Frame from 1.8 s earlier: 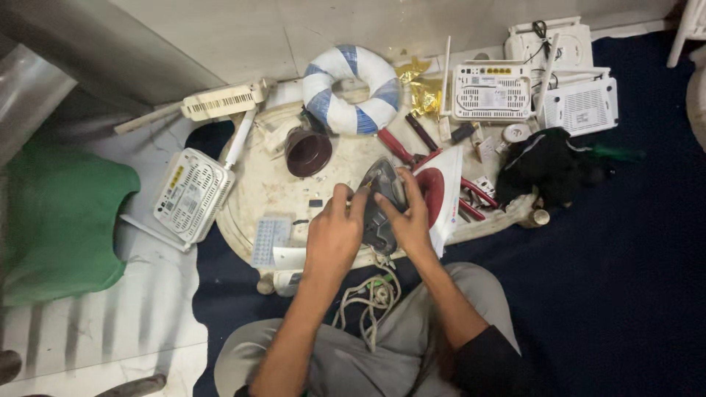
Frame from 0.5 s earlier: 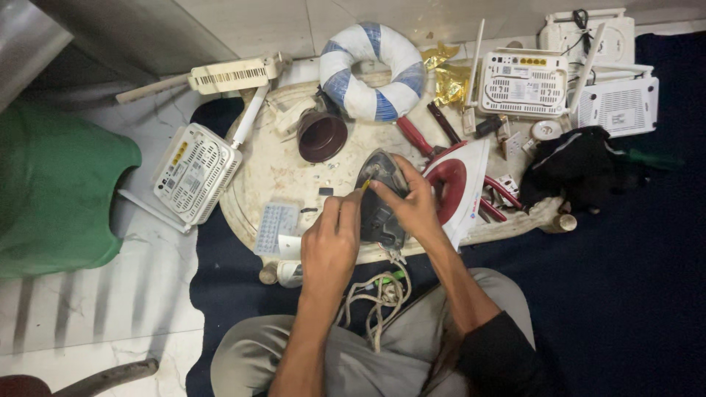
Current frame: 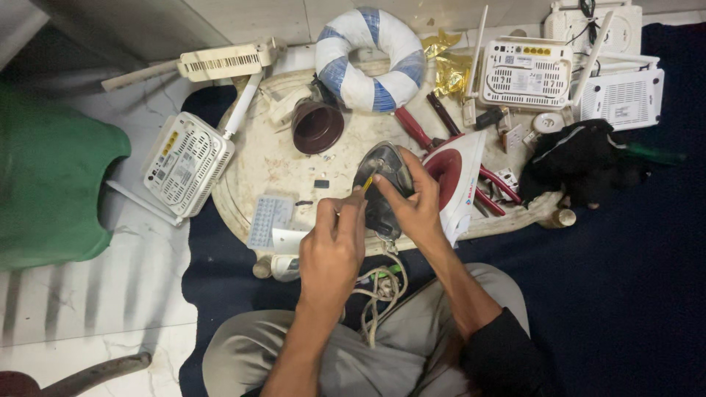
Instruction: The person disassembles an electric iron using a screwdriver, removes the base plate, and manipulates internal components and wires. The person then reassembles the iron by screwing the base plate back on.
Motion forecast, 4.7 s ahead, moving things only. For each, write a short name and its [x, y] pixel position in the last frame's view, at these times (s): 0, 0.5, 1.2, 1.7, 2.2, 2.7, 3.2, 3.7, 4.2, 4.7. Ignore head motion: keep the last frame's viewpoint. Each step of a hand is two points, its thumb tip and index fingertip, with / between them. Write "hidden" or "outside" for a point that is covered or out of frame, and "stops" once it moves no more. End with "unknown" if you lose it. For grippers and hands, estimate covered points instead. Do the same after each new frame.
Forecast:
yellow screwdriver: [365, 186] [343, 203] [349, 206] [357, 193] [357, 193] [356, 196] [358, 196] [353, 202] [359, 201] [348, 200]
dark gray plastic iron cover: [382, 192] [380, 189] [380, 192] [379, 192] [379, 192] [381, 194] [379, 195] [378, 197] [376, 204] [372, 206]
left hand: [362, 209]/[359, 191] [353, 204]/[346, 197] [367, 204]/[345, 194] [352, 199]/[353, 215] [353, 199]/[349, 214] [358, 201]/[344, 206] [355, 203]/[345, 211] [357, 209]/[345, 209] [365, 213]/[349, 226] [351, 206]/[339, 207]
right hand: [377, 179]/[390, 150] [372, 180]/[385, 151] [372, 181]/[384, 153] [373, 181]/[385, 153] [373, 182]/[388, 152] [374, 185]/[390, 155] [374, 186]/[391, 156] [373, 189]/[387, 160] [372, 194]/[383, 165] [362, 195]/[371, 167]

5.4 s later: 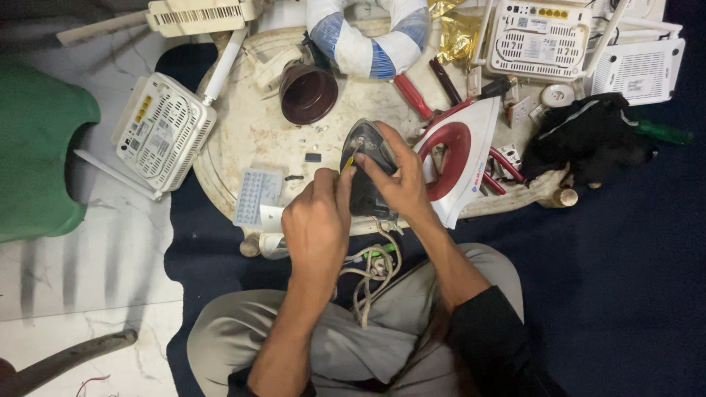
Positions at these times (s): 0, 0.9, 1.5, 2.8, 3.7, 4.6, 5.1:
yellow screwdriver: [347, 164] [345, 168] [341, 171] [339, 173] [339, 173] [337, 177] [331, 160]
left hand: [348, 172]/[333, 185] [349, 177]/[334, 185] [354, 177]/[333, 170] [352, 183]/[327, 173] [346, 175]/[330, 183] [338, 176]/[327, 186] [357, 155]/[341, 146]

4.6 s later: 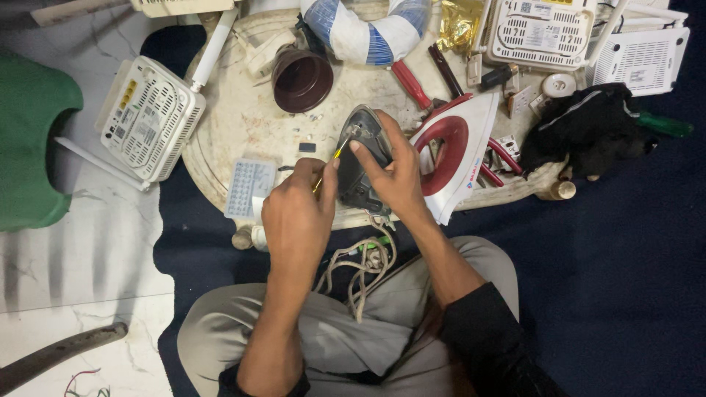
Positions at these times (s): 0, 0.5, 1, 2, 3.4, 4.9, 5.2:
yellow screwdriver: [331, 164] [324, 146] [325, 144] [277, 141] [292, 150] [311, 139] [298, 134]
dark gray plastic iron cover: [363, 161] [363, 162] [364, 162] [362, 164] [361, 167] [350, 160] [344, 160]
left hand: [332, 164]/[321, 173] [352, 141]/[336, 132] [347, 144]/[338, 139] [297, 138]/[293, 131] [296, 158]/[287, 157] [350, 140]/[319, 126] [323, 130]/[310, 127]
right hand: [354, 145]/[371, 111] [355, 147]/[370, 112] [358, 149]/[370, 113] [354, 151]/[369, 118] [355, 149]/[374, 116] [373, 141]/[361, 123] [367, 150]/[360, 143]

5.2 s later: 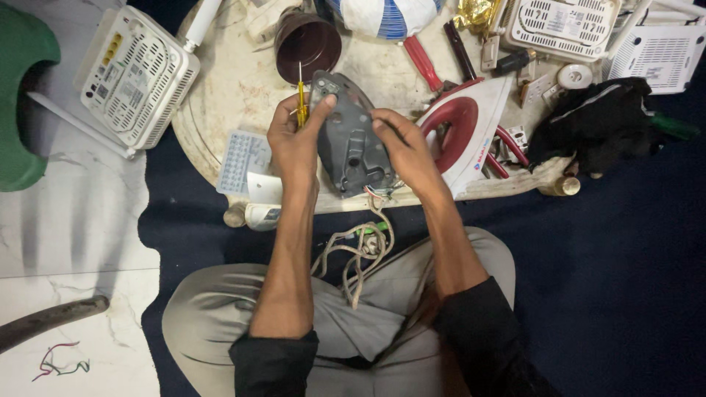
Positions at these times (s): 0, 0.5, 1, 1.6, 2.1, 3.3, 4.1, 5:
yellow screwdriver: [301, 104] [293, 109] [320, 121] [300, 117] [362, 164] [314, 141] stops
dark gray plastic iron cover: [350, 136] [347, 136] [360, 144] [357, 146] [400, 165] [374, 230] stops
left hand: [328, 101]/[315, 97] [324, 101]/[309, 107] [355, 139]/[341, 130] [342, 122]/[314, 135] [380, 194]/[380, 178] [323, 145]/[325, 147] [327, 150]/[325, 153] [327, 149]/[327, 146]
right hand: [374, 126]/[367, 119] [372, 138]/[373, 106] [400, 112]/[383, 118] [406, 109]/[383, 121] [433, 96]/[401, 134] [400, 186]/[401, 159] [415, 117]/[418, 97] [387, 117]/[388, 97]

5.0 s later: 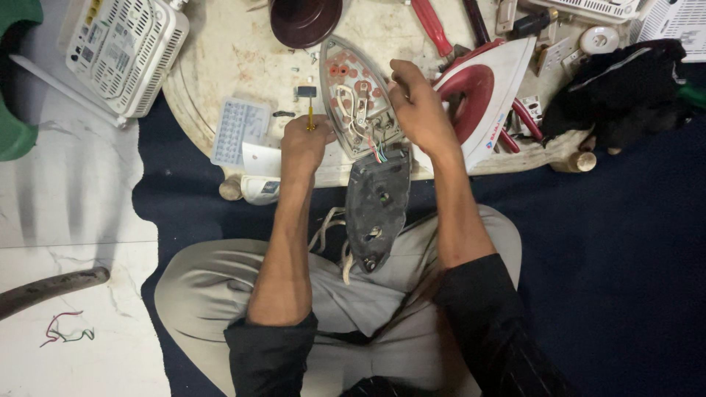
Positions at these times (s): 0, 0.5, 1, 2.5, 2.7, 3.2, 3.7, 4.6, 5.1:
yellow screwdriver: [310, 117] [312, 112] [313, 111] [297, 83] [294, 82] [296, 82] [295, 83] [307, 94] [314, 93]
metal iron soleplate: [359, 98] [361, 97] [365, 96] [400, 63] [397, 63] [396, 62] [395, 51] [402, 74] [410, 69]
left hand: [327, 123]/[328, 120] [331, 118]/[331, 111] [327, 120]/[332, 115] [347, 97]/[336, 73] [347, 92]/[337, 69] [349, 94]/[337, 69] [347, 92]/[335, 66] [348, 106]/[341, 87] [351, 101]/[346, 86]
right hand: [392, 88]/[394, 65] [395, 94]/[386, 76] [388, 89]/[379, 77] [453, 68]/[440, 41] [448, 70]/[435, 43] [447, 64]/[429, 52] [441, 72]/[428, 57] [449, 62]/[429, 50] [458, 56]/[452, 50]

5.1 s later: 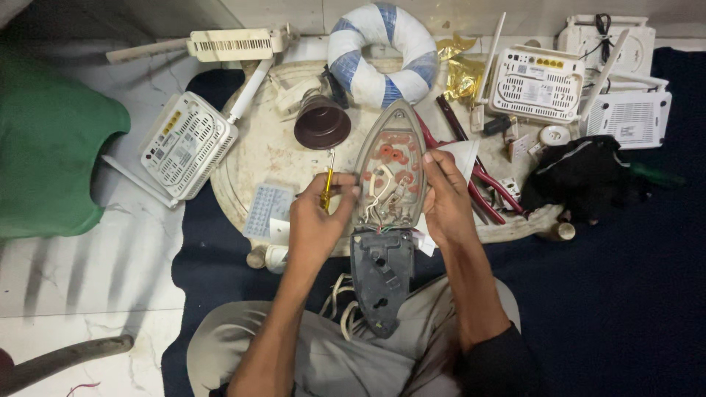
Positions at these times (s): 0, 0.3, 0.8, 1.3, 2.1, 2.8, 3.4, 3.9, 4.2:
yellow screwdriver: [328, 186] [337, 191] [355, 209] [379, 194] [371, 197] [366, 198] [373, 199] [380, 198] [381, 194]
metal iron soleplate: [393, 169] [393, 166] [394, 164] [391, 160] [391, 160] [389, 155] [391, 160] stops
left hand: [354, 191]/[350, 181] [353, 209]/[349, 179] [359, 218]/[358, 189] [368, 222]/[369, 193] [368, 221]/[376, 194] [367, 223]/[375, 192] [368, 228]/[380, 191] [374, 221]/[372, 199] [375, 217]/[372, 196]
right hand: [429, 160]/[424, 157] [430, 158]/[423, 155] [431, 157]/[419, 153] [425, 157]/[416, 154] [425, 155]/[415, 154] [422, 150]/[413, 149] [422, 154]/[412, 156] [421, 161]/[410, 161] [421, 157]/[404, 152]

